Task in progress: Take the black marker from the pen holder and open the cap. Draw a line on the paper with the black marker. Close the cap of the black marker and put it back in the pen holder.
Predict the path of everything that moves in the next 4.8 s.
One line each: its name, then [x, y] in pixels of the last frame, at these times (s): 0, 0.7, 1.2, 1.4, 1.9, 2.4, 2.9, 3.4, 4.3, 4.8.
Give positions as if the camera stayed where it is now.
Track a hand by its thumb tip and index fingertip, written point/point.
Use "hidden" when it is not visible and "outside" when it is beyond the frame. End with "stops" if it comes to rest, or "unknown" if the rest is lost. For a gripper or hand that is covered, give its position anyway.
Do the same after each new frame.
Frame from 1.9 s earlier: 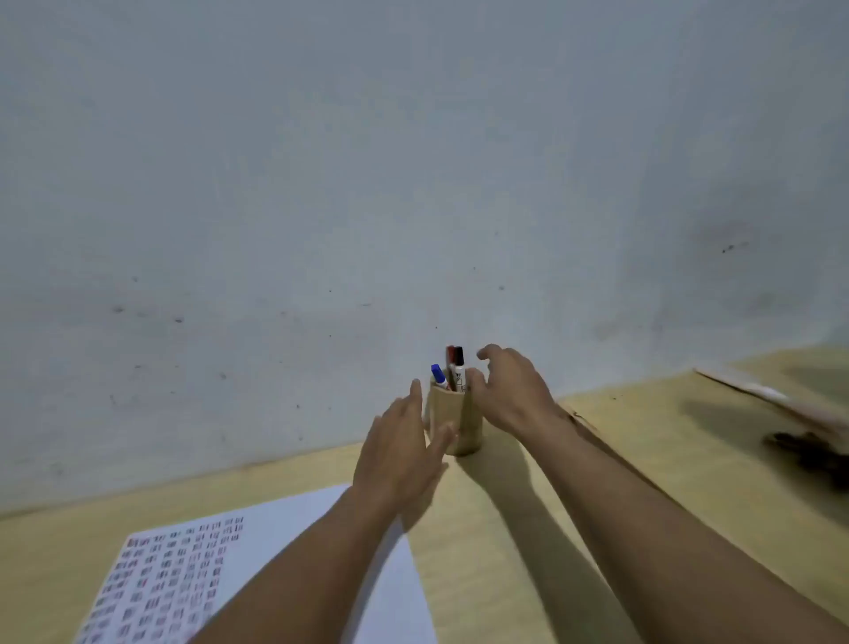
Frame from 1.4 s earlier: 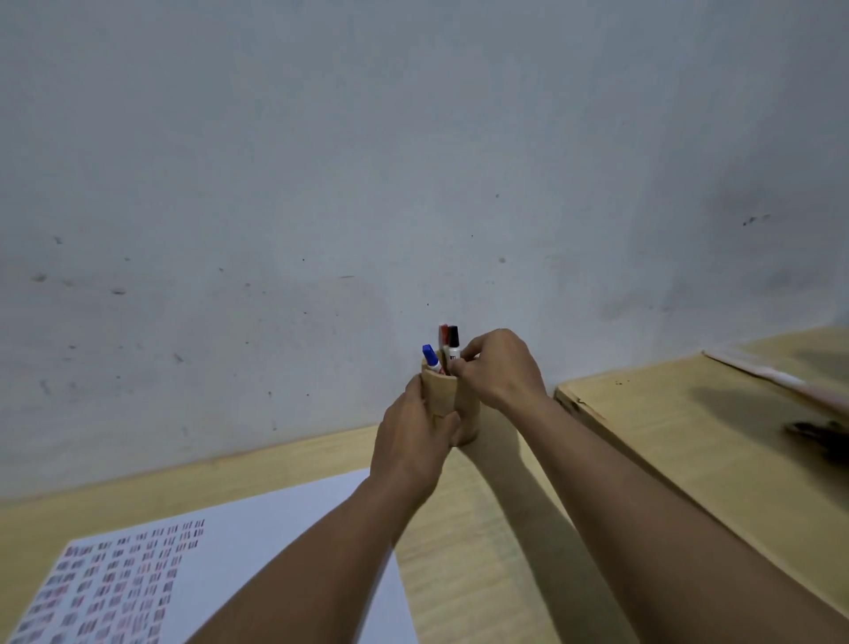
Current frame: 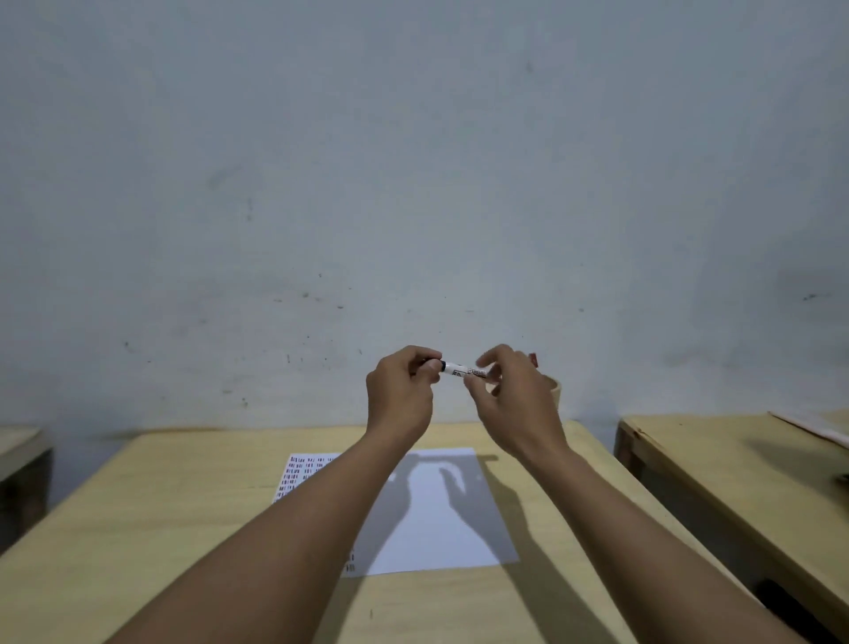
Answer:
black marker: [467, 372] [431, 406] [401, 417] [398, 418] [394, 435] [394, 441] [395, 441] [399, 426] [416, 414] [435, 407]
black marker cap: [435, 365] [355, 405] [268, 453] [272, 453] [269, 459] [269, 459] [269, 459] [269, 459] [339, 427] [371, 418]
left hand: [430, 362]/[443, 360] [352, 395]/[356, 403] [266, 453]/[272, 454] [267, 453]/[272, 440] [260, 491]/[265, 465] [261, 492]/[266, 465] [261, 493]/[267, 466] [256, 464]/[249, 449] [335, 422]/[338, 420] [364, 410]/[368, 412]
right hand: [470, 370]/[475, 371] [401, 396]/[396, 407] [376, 415]/[372, 425] [373, 416]/[369, 429] [370, 448]/[377, 461] [374, 452]/[383, 471] [373, 453]/[383, 469] [370, 431]/[377, 443] [395, 408]/[395, 415] [410, 400]/[410, 409]

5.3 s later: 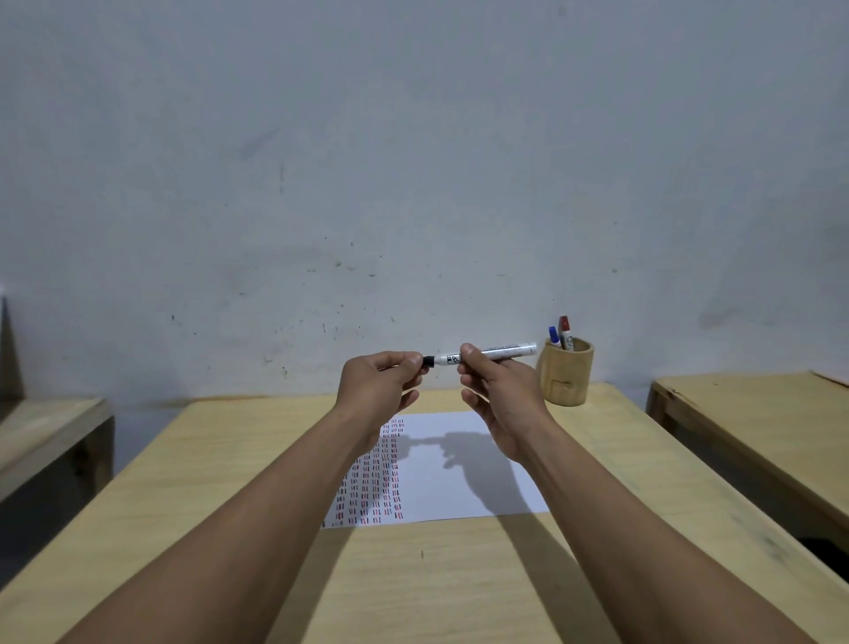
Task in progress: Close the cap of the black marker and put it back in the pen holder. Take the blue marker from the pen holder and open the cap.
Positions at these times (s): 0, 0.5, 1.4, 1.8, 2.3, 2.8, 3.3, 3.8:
black marker: [480, 355] [497, 358] [591, 320] [581, 337] [568, 339] [556, 340] stops
black marker cap: [426, 361] [455, 352] [597, 282] [584, 309] [555, 324] stops
blue marker: [557, 345] [557, 345] [557, 345] [557, 345] [556, 345] [566, 333] [551, 308] [479, 322]
blue marker cap: [553, 335] [553, 335] [553, 335] [553, 335] [552, 333] [569, 312] [545, 273] [451, 317]
left hand: [417, 357]/[423, 361] [446, 345]/[454, 349] [557, 358]/[535, 341] [571, 383]/[549, 357] [550, 388]/[552, 370] [553, 384]/[554, 373] [499, 323]/[495, 309] [445, 317]/[453, 313]
right hand: [460, 346]/[458, 356] [485, 345]/[511, 346] [595, 305]/[594, 301] [585, 318]/[586, 320] [564, 344]/[557, 339] [568, 318]/[567, 328] [549, 284]/[546, 284] [482, 319]/[473, 306]

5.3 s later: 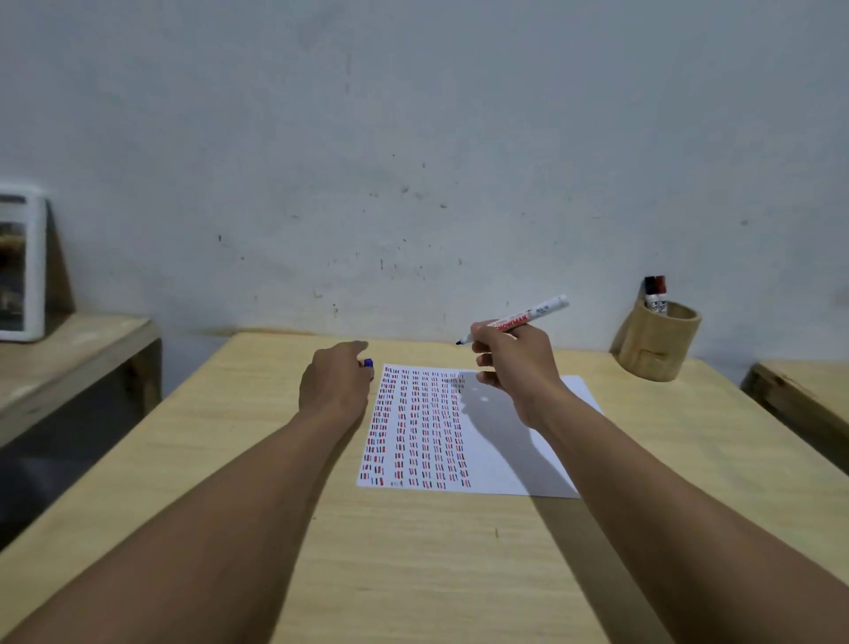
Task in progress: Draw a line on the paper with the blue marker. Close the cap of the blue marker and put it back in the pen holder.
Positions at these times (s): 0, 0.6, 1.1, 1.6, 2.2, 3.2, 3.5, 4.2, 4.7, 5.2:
blue marker: [515, 321] [504, 358] [503, 359] [515, 352] [516, 336] [567, 302] [562, 311] [630, 286] [714, 266] [658, 306]
blue marker cap: [367, 364] [369, 368] [369, 368] [369, 368] [367, 357] [503, 297] [510, 302] [610, 247] [733, 227] [658, 286]
left hand: [365, 365]/[361, 342] [356, 391]/[355, 368] [356, 393]/[356, 369] [355, 390]/[347, 374] [366, 361]/[375, 357] [495, 287]/[499, 296] [508, 290]/[515, 297] [577, 242]/[585, 251] [667, 333]/[635, 304] [670, 358]/[659, 326]
right hand: [476, 326]/[472, 330] [477, 369]/[480, 385] [477, 370]/[482, 390] [483, 361]/[485, 375] [490, 337]/[482, 347] [533, 287]/[527, 303] [536, 303]/[586, 308] [623, 284]/[617, 294] [716, 256]/[718, 244] [677, 301]/[661, 303]

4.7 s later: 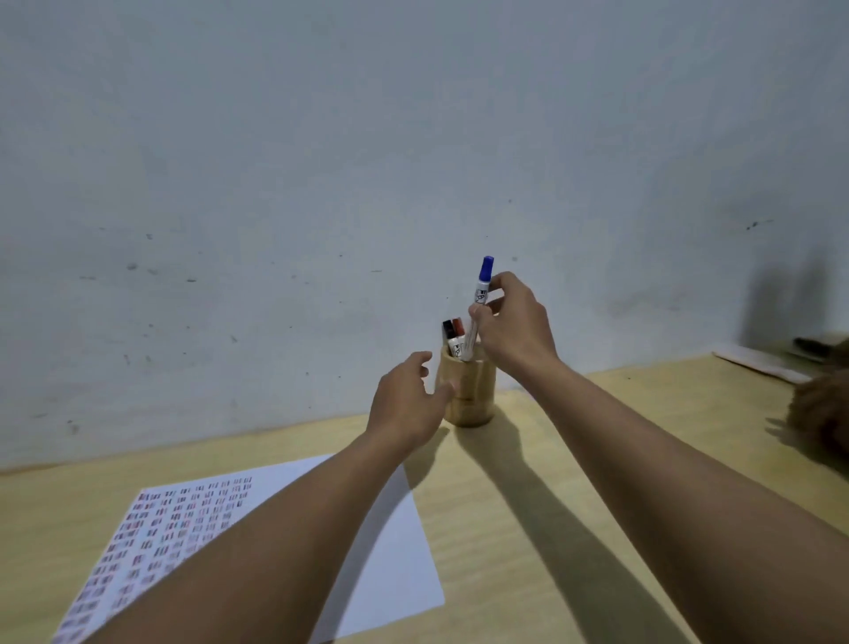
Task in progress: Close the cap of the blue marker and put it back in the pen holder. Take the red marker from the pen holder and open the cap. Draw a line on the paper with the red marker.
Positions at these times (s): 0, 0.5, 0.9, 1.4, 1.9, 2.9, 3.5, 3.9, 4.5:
blue marker: [479, 308] [454, 350] stops
blue marker cap: [487, 268] [451, 330] stops
red marker: [463, 345] [463, 346] [462, 347] [480, 313] [380, 332] [271, 385] [245, 427] [269, 432] [284, 458]
red marker cap: [458, 327] [458, 327] [458, 327] [478, 278] [357, 298] [206, 386] [63, 504] [83, 520] [77, 529]
left hand: [455, 381]/[430, 354] [471, 404]/[459, 372] [476, 394]/[452, 365] [466, 381]/[422, 346] [320, 340]/[312, 304] [185, 386]/[199, 391] [68, 509]/[84, 485] [64, 525]/[63, 471] [47, 587]/[75, 532]
right hand: [480, 298]/[481, 286] [470, 343]/[459, 346] [463, 348]/[462, 345] [473, 290]/[479, 287] [376, 322]/[373, 318] [235, 377]/[227, 390] [208, 436]/[201, 448] [239, 448]/[245, 459] [261, 473]/[269, 496]

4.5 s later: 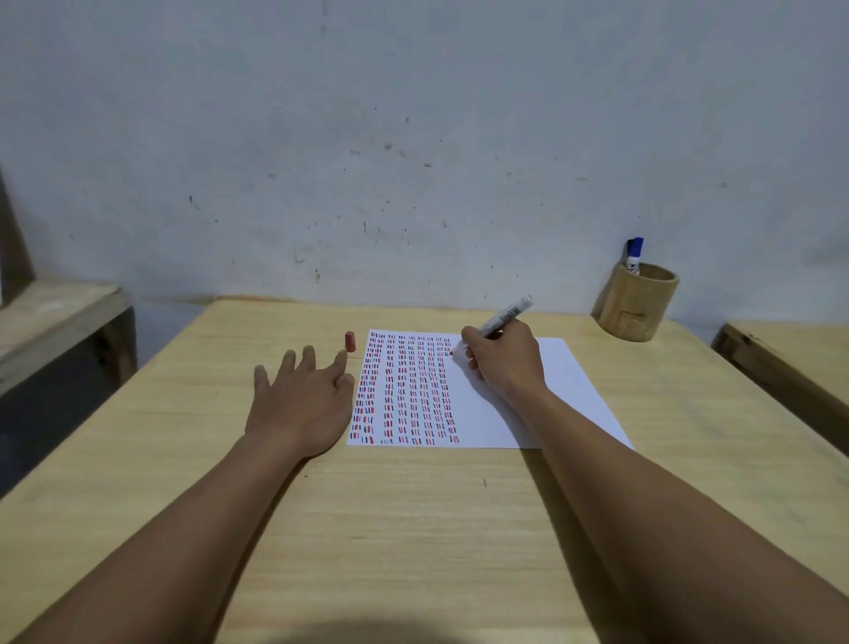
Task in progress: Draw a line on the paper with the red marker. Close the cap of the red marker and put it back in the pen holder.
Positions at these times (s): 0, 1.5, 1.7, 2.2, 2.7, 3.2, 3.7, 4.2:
red marker: [492, 325] [516, 304] [531, 290] [570, 271] [586, 259] [632, 250] [699, 236] [667, 263]
red marker cap: [350, 341] [399, 309] [445, 288] [496, 272] [532, 253] [608, 213] [721, 183] [675, 239]
left hand: [342, 371]/[342, 345] [395, 303]/[395, 301] [435, 284]/[438, 277] [484, 273]/[489, 268] [522, 251]/[528, 252] [604, 184]/[610, 190] [658, 283]/[622, 253] [667, 276]/[646, 279]
right hand: [471, 334]/[472, 353] [490, 298]/[486, 307] [502, 284]/[499, 292] [537, 262]/[531, 275] [557, 243]/[552, 257] [613, 254]/[610, 257] [701, 217]/[693, 220] [670, 251]/[666, 273]

